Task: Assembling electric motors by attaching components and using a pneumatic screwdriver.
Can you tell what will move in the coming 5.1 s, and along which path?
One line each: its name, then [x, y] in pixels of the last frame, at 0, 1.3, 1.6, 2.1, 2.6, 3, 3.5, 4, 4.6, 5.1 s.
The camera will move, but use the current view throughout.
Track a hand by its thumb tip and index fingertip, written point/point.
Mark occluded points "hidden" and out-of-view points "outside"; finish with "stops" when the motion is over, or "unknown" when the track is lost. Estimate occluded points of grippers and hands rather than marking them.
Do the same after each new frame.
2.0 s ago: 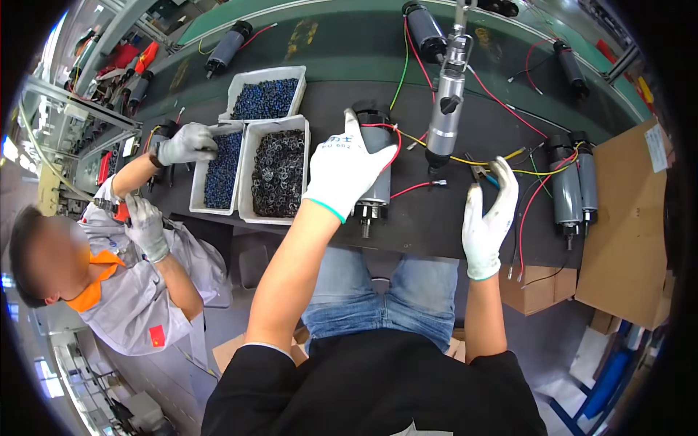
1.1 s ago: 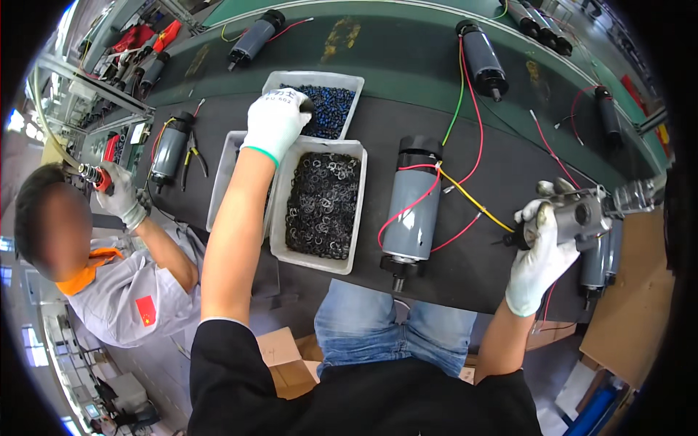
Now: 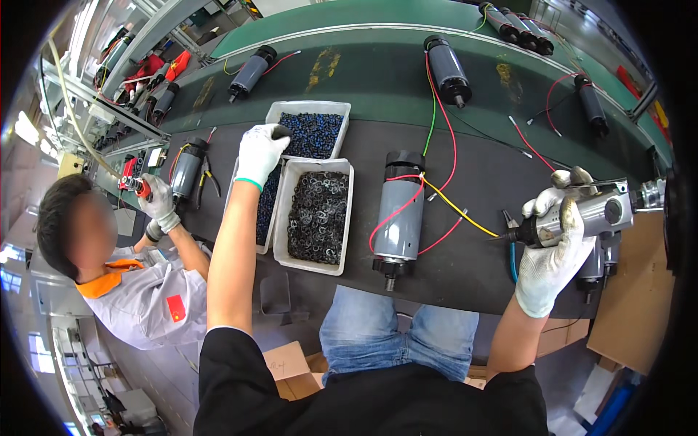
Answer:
grey cylindrical electric motor with wires: [400, 216] [400, 216] [400, 216] [407, 213] [416, 216] [416, 217] [414, 216] [414, 216] [404, 219] [385, 221]
silver pneumatic screwdriver: [578, 219] [588, 268] [581, 275] [549, 264] [470, 288] [462, 286] [425, 297] [441, 297] [559, 328] [553, 330]
left hand: [289, 140]/[286, 133] [436, 282]/[420, 276] [443, 298]/[430, 293] [402, 291]/[366, 242] [413, 283]/[383, 233] [412, 288]/[389, 235] [412, 291]/[389, 236] [416, 290]/[386, 242] [414, 289]/[381, 253] [395, 291]/[365, 252]
right hand: [570, 203]/[575, 167] [608, 282]/[608, 184] [593, 286]/[593, 191] [547, 273]/[554, 190] [438, 308]/[460, 236] [429, 310]/[459, 231] [398, 315]/[405, 256] [406, 322]/[434, 259] [548, 343]/[586, 264] [536, 337]/[565, 267]

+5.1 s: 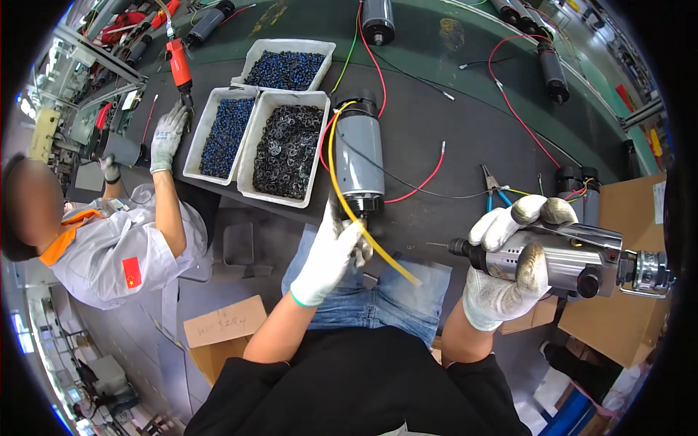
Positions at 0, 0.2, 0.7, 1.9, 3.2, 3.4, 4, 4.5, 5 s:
grey cylindrical electric motor with wires: [359, 155] [357, 155] [377, 149] [385, 147] [385, 147] [385, 147] [387, 148] stops
silver pneumatic screwdriver: [545, 262] [538, 262] [526, 254] [524, 250] [553, 250] [541, 248] [444, 210] [431, 215] [438, 211]
left hand: [366, 228]/[335, 188] [367, 226]/[325, 180] [367, 226]/[345, 174] [230, 147]/[223, 137] [397, 233]/[395, 223] [396, 239]/[394, 226] [398, 224]/[360, 172] [402, 225]/[368, 173] [404, 224]/[370, 170]
right hand: [531, 260]/[554, 193] [513, 252]/[539, 194] [509, 250]/[529, 191] [500, 245]/[519, 192] [559, 269]/[579, 185] [540, 271]/[561, 188] [413, 215]/[444, 151] [412, 217]/[445, 161] [421, 210]/[454, 159]

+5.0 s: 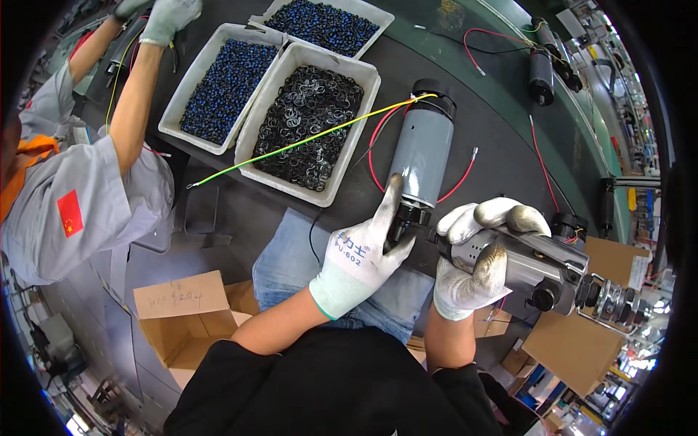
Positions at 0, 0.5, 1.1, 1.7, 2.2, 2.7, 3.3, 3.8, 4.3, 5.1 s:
silver pneumatic screwdriver: [515, 265] [523, 265] [536, 235] [533, 228] [530, 218] [533, 218] [529, 186] [540, 177] stops
blue-handled pliers: [559, 242] [559, 242] [559, 242] [559, 242] [559, 242] [559, 242] [559, 242] [559, 242] [512, 241] [482, 272]
small black retaining ring: hidden hidden hidden hidden hidden hidden hidden [436, 238] [445, 242] [454, 246]
left hand: [410, 240]/[390, 173] [406, 241]/[388, 174] [300, 161]/[303, 144] [295, 149]/[282, 141] [289, 152]/[284, 131] [309, 157]/[301, 144] [345, 175]/[347, 169] [425, 237]/[424, 236] [461, 284]/[455, 280] [461, 245]/[456, 249]
right hand: [484, 252]/[523, 205] [496, 256]/[531, 205] [521, 215]/[543, 197] [515, 212]/[536, 196] [500, 208]/[533, 190] [509, 208]/[535, 191] [502, 200]/[537, 188] [439, 261]/[460, 248] [490, 246]/[511, 238] [474, 277]/[479, 267]

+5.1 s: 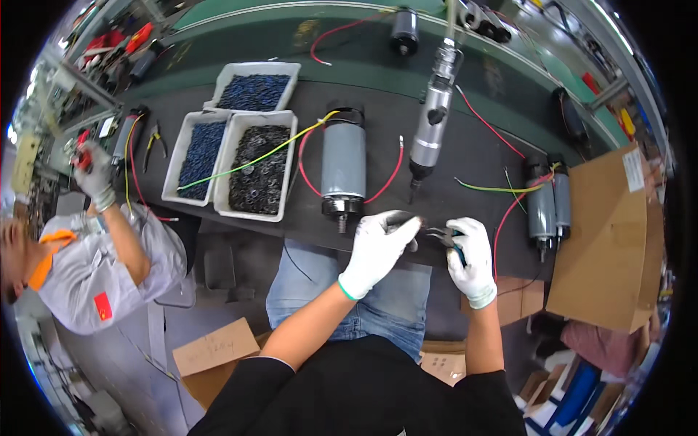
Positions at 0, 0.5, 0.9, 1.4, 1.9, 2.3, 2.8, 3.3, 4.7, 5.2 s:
grey cylindrical electric motor with wires: [345, 161] [345, 161] [345, 161] [345, 161] [345, 161] [358, 164] [345, 178] [366, 219] [360, 111] [257, 16]
blue-handled pliers: [449, 240] [455, 238] [455, 239] [456, 238] [446, 239] [459, 234] [507, 219] [436, 202] [515, 215] [467, 226]
small black retaining ring: [422, 227] [431, 230] [431, 230] [432, 229] [442, 221] [453, 212] [470, 197] [378, 213] hidden hidden
left hand: [422, 223]/[424, 229] [427, 226]/[426, 233] [428, 225]/[426, 234] [429, 224]/[426, 236] [425, 229]/[420, 236] [389, 160]/[337, 111] [379, 208]/[319, 141] [391, 250]/[343, 175] [362, 80]/[346, 65] [268, 9]/[249, 3]
right hand: [458, 250]/[457, 239] [457, 252]/[460, 242] [452, 253]/[459, 244] [450, 252]/[460, 246] [442, 247]/[450, 240] [457, 242]/[463, 233] [495, 231]/[511, 216] [457, 225]/[466, 203] [500, 236]/[512, 224] [462, 239]/[476, 229]

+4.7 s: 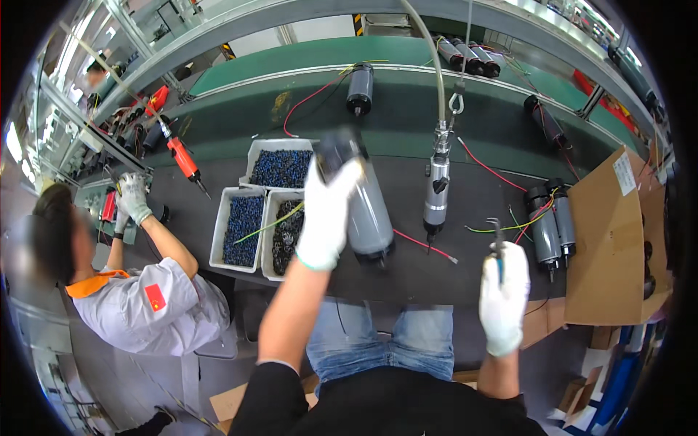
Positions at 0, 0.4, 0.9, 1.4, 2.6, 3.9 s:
grey cylindrical electric motor with wires: [358, 199] [258, 95] [215, 113] stops
silver pneumatic screwdriver: [437, 191] [437, 191] [437, 191] hidden [476, 227] [459, 225]
blue-handled pliers: [498, 245] [465, 264] [454, 256] [487, 264] stops
grey cylindrical electric motor with wires: [360, 89] [360, 89] [351, 82] [432, 204] [383, 217] [386, 218]
left hand: [357, 166]/[343, 150] [266, 86]/[248, 80] [362, 111]/[355, 90] [386, 188]/[380, 182] [392, 273]/[361, 238] [296, 170]/[291, 162]
right hand: [487, 266]/[495, 254] [463, 273]/[473, 262] [463, 270]/[471, 265] [443, 258]/[481, 225] [447, 222]/[460, 198] [437, 223]/[447, 201]

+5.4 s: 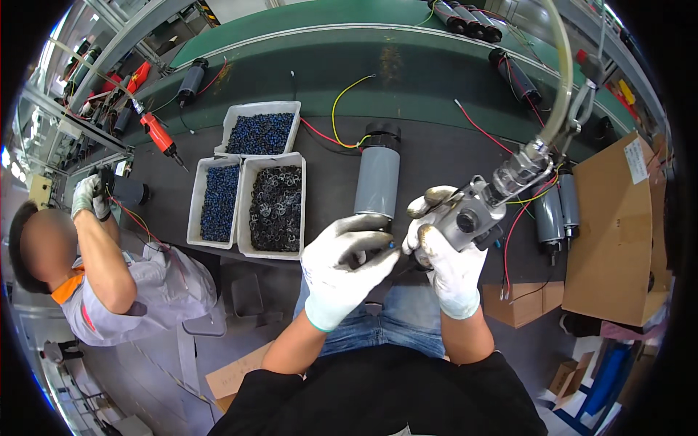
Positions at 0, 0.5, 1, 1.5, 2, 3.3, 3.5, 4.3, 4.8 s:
silver pneumatic screwdriver: [458, 223] [440, 228] [482, 229] [512, 244] [503, 239] [401, 222] [406, 225] [498, 249] [504, 264]
small blue-tipped screw: [393, 245] [391, 257] [389, 268] [387, 278] [378, 280] hidden hidden hidden hidden
left hand: [388, 253]/[381, 239] [386, 245]/[375, 230] [395, 271]/[374, 253] [395, 294]/[375, 275] [389, 293]/[372, 278] [390, 257]/[363, 216] [389, 257]/[363, 217] [218, 218]/[213, 213] [223, 216]/[217, 210]
right hand: [418, 234]/[430, 196] [399, 243]/[409, 204] [444, 242]/[447, 188] [502, 252]/[503, 183] [500, 245]/[497, 173] [366, 219]/[391, 180] [370, 214]/[390, 180] [498, 238]/[512, 187] [488, 254]/[505, 203]

